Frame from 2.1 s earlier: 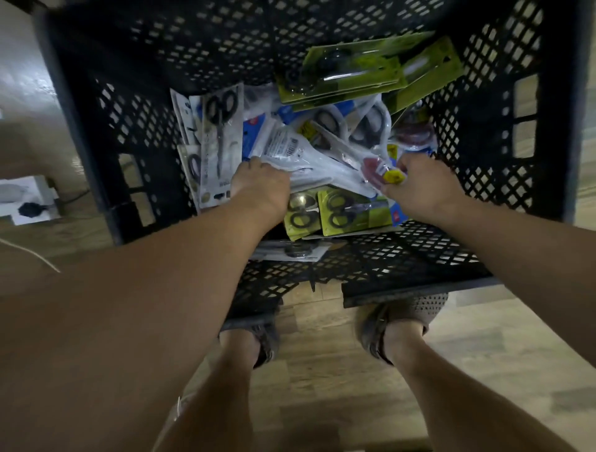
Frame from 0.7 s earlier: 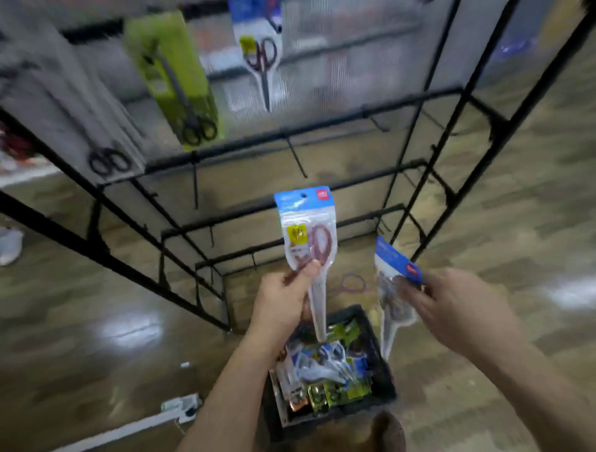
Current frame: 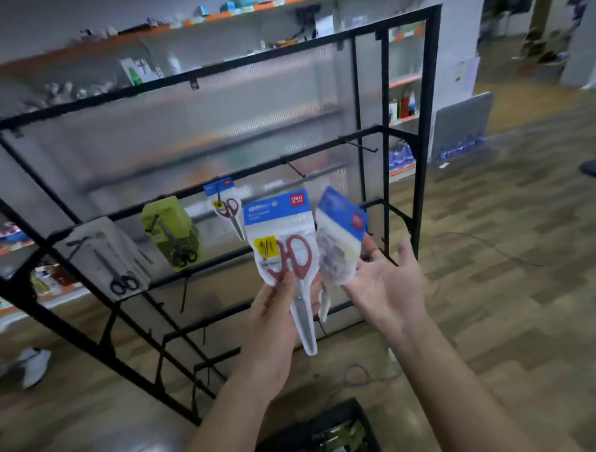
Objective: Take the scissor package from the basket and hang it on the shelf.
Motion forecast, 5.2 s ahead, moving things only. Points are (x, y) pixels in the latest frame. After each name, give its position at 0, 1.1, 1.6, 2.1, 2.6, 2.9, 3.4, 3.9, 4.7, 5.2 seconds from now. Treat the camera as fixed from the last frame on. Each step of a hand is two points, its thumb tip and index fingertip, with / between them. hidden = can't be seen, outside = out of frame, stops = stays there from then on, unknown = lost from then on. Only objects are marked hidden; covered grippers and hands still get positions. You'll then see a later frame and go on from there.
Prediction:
red-handled scissors in blue-topped pack: (287, 258) (184, 336) (215, 300) (191, 291) (192, 286) (216, 275) (229, 245) (233, 238) (227, 210) (227, 210)
red-handled scissors in blue-topped pack: (337, 244) (242, 351) (269, 288) (229, 253) (221, 228) (229, 218) (214, 190) (214, 190) hidden hidden
left hand: (297, 263)/(304, 270) (174, 334)/(182, 326) (211, 285)/(197, 268) (185, 277)/(158, 251) (184, 278)/(159, 254) (206, 266)/(181, 247) (222, 238)/(199, 217) (216, 220)/(208, 212) (222, 248)/(218, 231) (201, 309)/(198, 288)
right hand: (392, 236)/(353, 234) (267, 316)/(269, 317) (277, 270)/(268, 270) (235, 230)/(235, 239) (223, 208)/(223, 216) (223, 198)/(226, 206) (251, 230)/(255, 222) (264, 231)/(264, 225) (264, 246)/(265, 236) (261, 305)/(266, 273)

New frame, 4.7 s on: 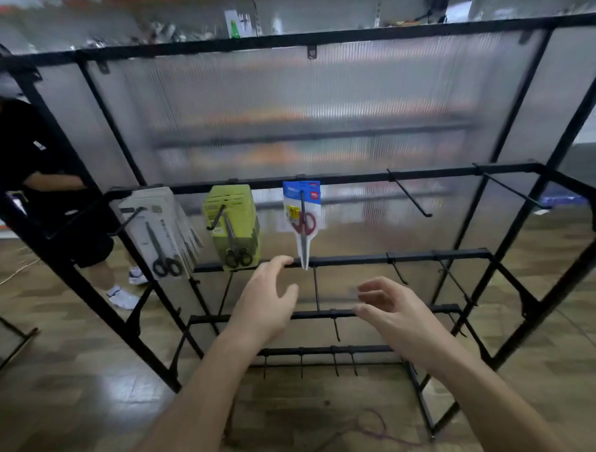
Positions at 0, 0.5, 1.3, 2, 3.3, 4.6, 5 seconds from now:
left hand: (294, 282)/(294, 255) (252, 383)/(255, 342) outside outside outside outside outside/(302, 439)
right hand: (353, 304)/(354, 285) (334, 404)/(347, 348) outside outside outside outside outside

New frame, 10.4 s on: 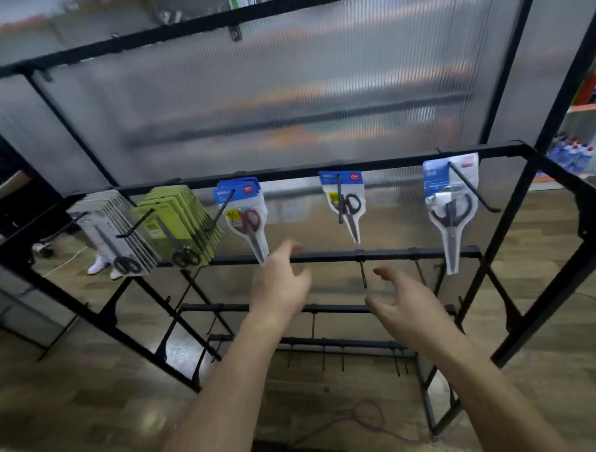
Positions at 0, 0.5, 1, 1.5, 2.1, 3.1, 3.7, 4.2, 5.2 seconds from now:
black scissors in blue-and-white pack: hidden hidden hidden hidden outside outside outside outside (211, 393)
gray-handled scissors pack with yellow sticker: hidden hidden hidden hidden hidden outside outside outside (235, 446)
left hand: (307, 265)/(304, 248) (201, 389)/(213, 348) outside/(195, 420) outside outside outside outside outside (143, 419)/(128, 409)
right hand: (365, 292)/(372, 261) (264, 432)/(292, 374) outside/(277, 444) outside outside outside outside outside outside/(212, 444)

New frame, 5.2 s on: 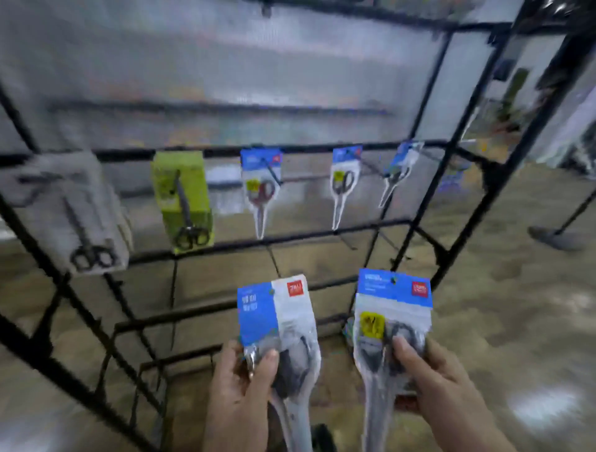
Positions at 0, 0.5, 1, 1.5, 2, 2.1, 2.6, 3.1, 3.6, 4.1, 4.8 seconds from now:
black scissors in blue-and-white pack: (284, 354) (360, 292) (364, 285) (349, 281) (361, 275) (362, 277) (398, 241) (436, 217) (422, 215) (395, 182) (395, 182)
gray-handled scissors pack with yellow sticker: (389, 340) (475, 294) (432, 244) (385, 217) (364, 201) (353, 188) (343, 177) stops
left hand: (292, 359)/(282, 350) (404, 278)/(411, 266) (399, 259)/(401, 239) (372, 253)/(375, 241) (381, 251)/(385, 238) (382, 252)/(385, 241) (426, 204)/(434, 199) (471, 174)/(469, 175) (457, 173)/(459, 174) (404, 163)/(398, 159) (340, 285)/(328, 261)
right hand: (378, 353)/(373, 345) (497, 283)/(499, 265) (452, 208)/(438, 215) (399, 182)/(391, 190) (379, 173)/(372, 186) (368, 162)/(364, 177) (415, 215)/(410, 215) (475, 219)/(471, 212) (472, 212)/(470, 206) (464, 222)/(456, 216) (378, 289)/(370, 267)

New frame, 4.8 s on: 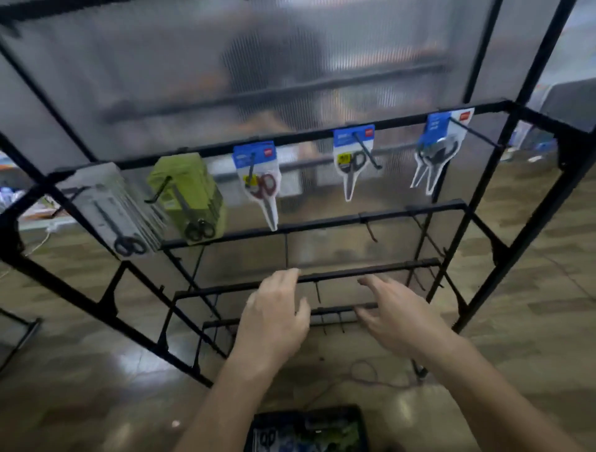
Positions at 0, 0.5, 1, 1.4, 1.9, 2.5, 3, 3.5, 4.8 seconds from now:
black scissors on green card: hidden hidden hidden hidden (304, 435) (312, 443) outside (326, 443) (296, 421)
black scissors on green card: hidden hidden hidden hidden hidden hidden (314, 436) (307, 440) (253, 418)
left hand: (306, 293)/(301, 264) (252, 396)/(250, 356) (266, 439)/(265, 402) outside/(251, 432) outside outside/(299, 440) (299, 441)/(297, 436) (292, 433)/(292, 428) (249, 447)/(253, 434)
right hand: (354, 300)/(355, 272) (314, 400)/(323, 357) outside/(334, 419) outside outside outside/(325, 450) outside (324, 446)/(328, 449) (301, 422)/(296, 395)

